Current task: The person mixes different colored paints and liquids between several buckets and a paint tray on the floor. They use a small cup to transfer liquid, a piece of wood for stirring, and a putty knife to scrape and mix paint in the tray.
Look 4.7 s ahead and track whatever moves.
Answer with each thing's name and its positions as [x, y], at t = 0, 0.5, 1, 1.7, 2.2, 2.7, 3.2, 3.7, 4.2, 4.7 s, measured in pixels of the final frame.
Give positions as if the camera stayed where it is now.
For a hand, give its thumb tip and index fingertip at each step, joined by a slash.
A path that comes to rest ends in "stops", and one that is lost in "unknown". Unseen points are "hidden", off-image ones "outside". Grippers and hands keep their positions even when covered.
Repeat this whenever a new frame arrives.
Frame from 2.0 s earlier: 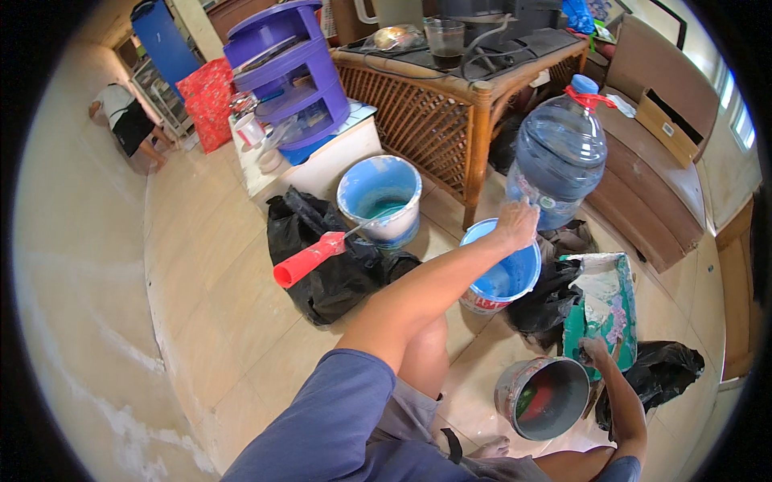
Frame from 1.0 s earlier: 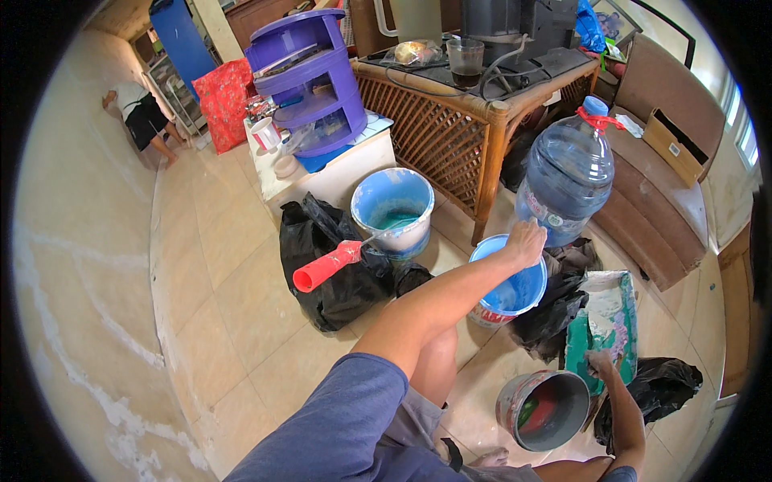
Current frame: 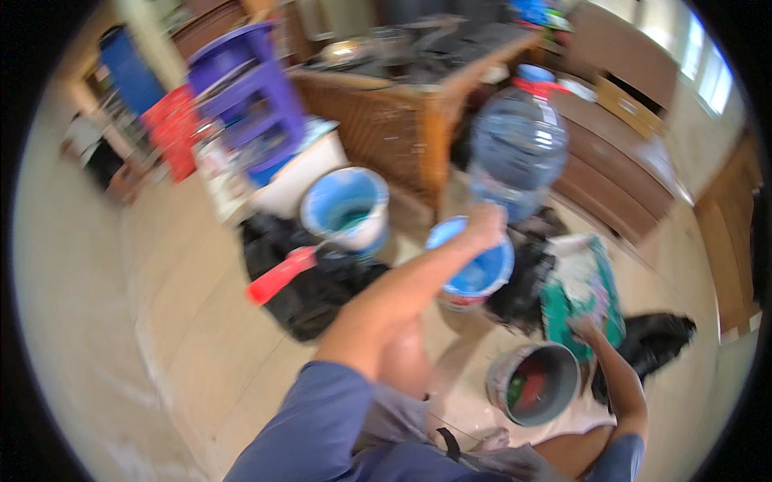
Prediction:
gray paint bucket: [534, 383] [534, 383] [534, 383] [534, 383] [534, 383] [526, 384] [522, 383] [519, 383] [503, 363] [481, 345]
putty knife: [579, 300] [564, 304] stops
left hand: [489, 234]/[488, 227] [474, 237]/[472, 224] [477, 242]/[475, 229] [476, 242]/[477, 231] [509, 255]/[504, 249] [513, 343]/[509, 338] [513, 351]/[505, 345] [510, 351]/[503, 342] [493, 334]/[482, 327] [469, 317]/[463, 313]
right hand: [560, 333]/[565, 333] [547, 323]/[555, 334] [543, 329]/[551, 337] [544, 331]/[551, 319] [589, 308]/[590, 302] [582, 321]/[582, 314] [588, 320]/[590, 315] [583, 328]/[582, 320] [587, 322]/[586, 313] [608, 319]/[609, 312]

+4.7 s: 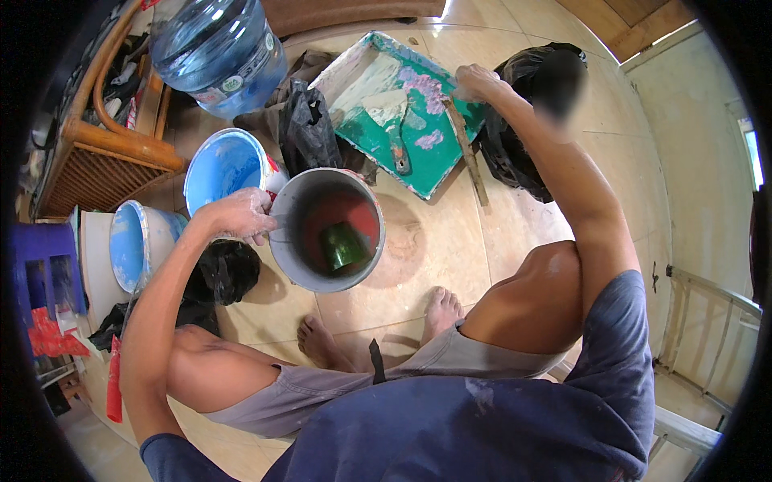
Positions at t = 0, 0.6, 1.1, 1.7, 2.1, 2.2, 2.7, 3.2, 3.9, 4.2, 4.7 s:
green paint tray: [393, 113] [393, 113] [393, 113] [393, 113] [393, 113] [393, 113] [393, 113] [402, 110] [401, 111] [399, 117] [441, 153]
putty knife: [392, 122] [392, 122] [392, 122] [392, 122] [392, 122] [392, 122] [392, 122] [392, 122] [392, 122] [392, 122] [440, 162]
wooden stirring stick: [466, 149] [461, 142] [452, 153] [366, 111] [307, 145] stops
black plastic bag: [534, 108] [534, 108] [534, 108] [534, 108] [534, 108] [534, 108] [538, 111] [538, 111] [528, 91] stops
left hand: [275, 224]/[271, 223] [277, 166]/[264, 177] [275, 136]/[268, 134] [236, 126]/[228, 125] [231, 135]/[223, 130] [252, 133]/[246, 127] [398, 272]/[403, 265] [420, 193]/[406, 200] [409, 198]/[401, 186] [414, 216]/[408, 211] [420, 246]/[414, 242]
right hand: [466, 92]/[463, 85] [468, 167]/[474, 155] [459, 188]/[465, 175] [399, 155]/[399, 137] [375, 134]/[388, 122] [397, 146]/[411, 136] [484, 138]/[493, 126] [491, 146]/[500, 127] [503, 130]/[496, 109] [473, 117]/[479, 108] [429, 191]/[445, 198]

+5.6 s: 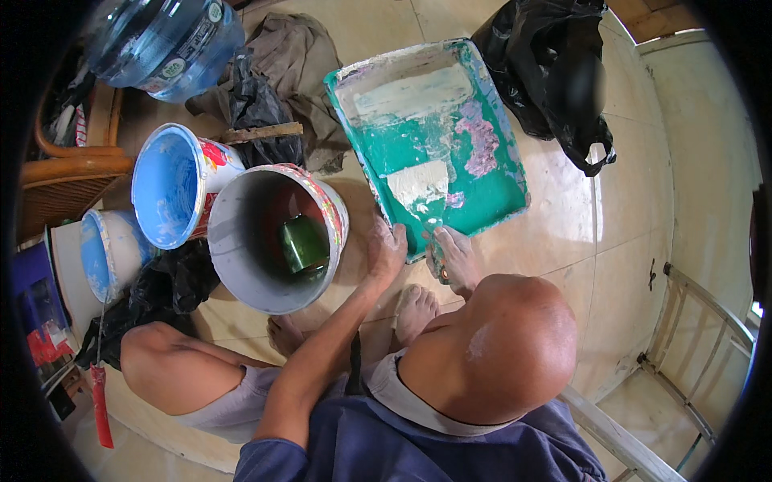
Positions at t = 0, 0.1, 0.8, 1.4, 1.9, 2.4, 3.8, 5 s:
putty knife: [423, 199] [414, 190] [419, 205] [466, 175] [463, 176] [415, 132] [389, 100] [440, 81]
left hand: [398, 225]/[387, 208] [398, 226]/[387, 207] [400, 222]/[386, 203] [403, 224]/[395, 214] [408, 220]/[399, 225] [403, 221]/[375, 199] [401, 224]/[381, 201] [404, 227]/[382, 205]
right hand: [438, 227]/[424, 236] [431, 219]/[418, 229] [431, 227]/[417, 237] [450, 220]/[459, 216] [453, 217]/[458, 218] [432, 171]/[436, 145] [404, 140]/[412, 116] [458, 115]/[467, 101]

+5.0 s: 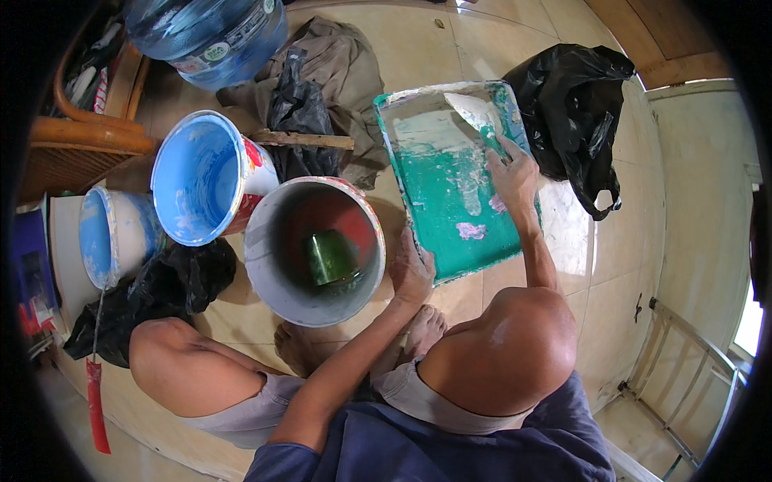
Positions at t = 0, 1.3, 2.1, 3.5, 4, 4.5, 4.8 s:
small green cup: [329, 257] [329, 257] [329, 257] [339, 179] [487, 106] [503, 102] [457, 90]
putty knife: [480, 119] [465, 163] [460, 173] stops
left hand: [424, 249]/[406, 226] [429, 248]/[413, 225] [440, 259]/[432, 241] [433, 243]/[421, 242] [430, 250]/[419, 248] [428, 254]/[419, 248] [423, 257]/[422, 249]
right hand: [490, 152]/[498, 140] [476, 199]/[489, 187] [330, 282]/[323, 255] [343, 173]/[316, 152] [487, 104]/[490, 91] [502, 108]/[505, 88] [476, 82]/[464, 86]

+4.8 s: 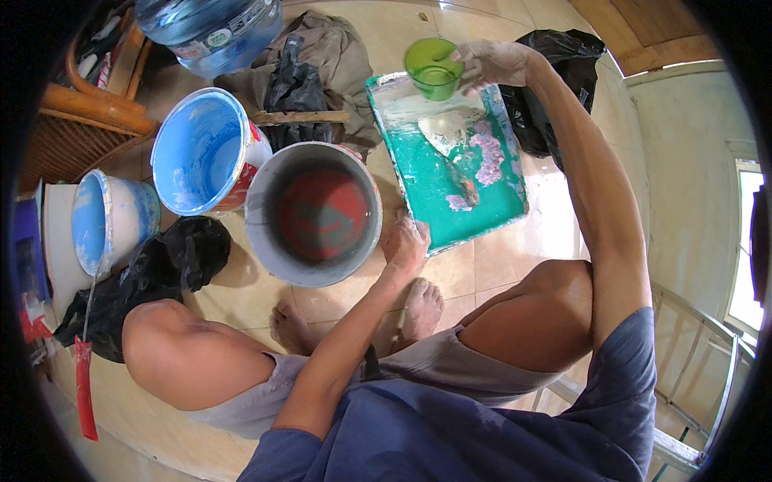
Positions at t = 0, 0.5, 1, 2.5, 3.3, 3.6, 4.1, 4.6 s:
small green cup: [434, 69] [305, 229] hidden [327, 233] stops
green paint tray: [449, 160] [439, 146] [446, 152] [443, 157] stops
putty knife: [449, 145] [449, 145] [449, 145] [442, 123] [452, 178] [469, 138] [454, 117] [413, 123]
left hand: [410, 234]/[408, 226] [418, 227]/[409, 225] [424, 234]/[410, 214] [412, 213]/[402, 201] [415, 215]/[407, 205] stops
right hand: [451, 58]/[441, 65] [308, 236]/[301, 206] [321, 247]/[319, 222] [452, 168]/[460, 137] [469, 223]/[473, 192] [483, 178]/[491, 153] [451, 149]/[459, 128] [426, 158]/[430, 134]

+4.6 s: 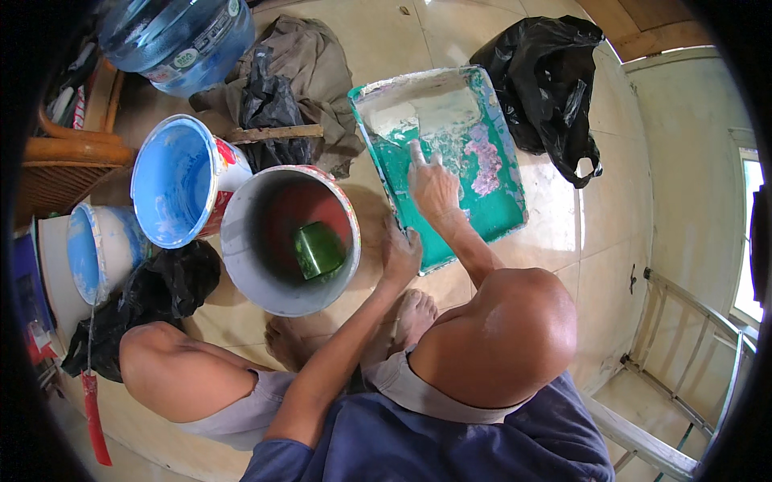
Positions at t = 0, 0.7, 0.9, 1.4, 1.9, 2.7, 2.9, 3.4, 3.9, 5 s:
putty knife: [402, 129] [442, 133] [441, 145] [450, 157] [442, 162] stops
left hand: [413, 228]/[402, 211] [412, 227]/[399, 215] [411, 227]/[395, 215] [414, 227]/[390, 220] [472, 131]/[461, 119] [199, 101]/[195, 105] [192, 104]/[187, 110] [194, 93]/[189, 99] [192, 116]/[185, 117] [262, 133]/[256, 132]
right hand: [419, 164]/[423, 138] [449, 174]/[459, 147] [442, 192]/[453, 163] [453, 178]/[465, 163] [438, 6]/[441, 8] [361, 74]/[369, 71] [367, 76]/[370, 75] [378, 73]/[377, 73] [372, 77]/[370, 76] [307, 91]/[316, 94]

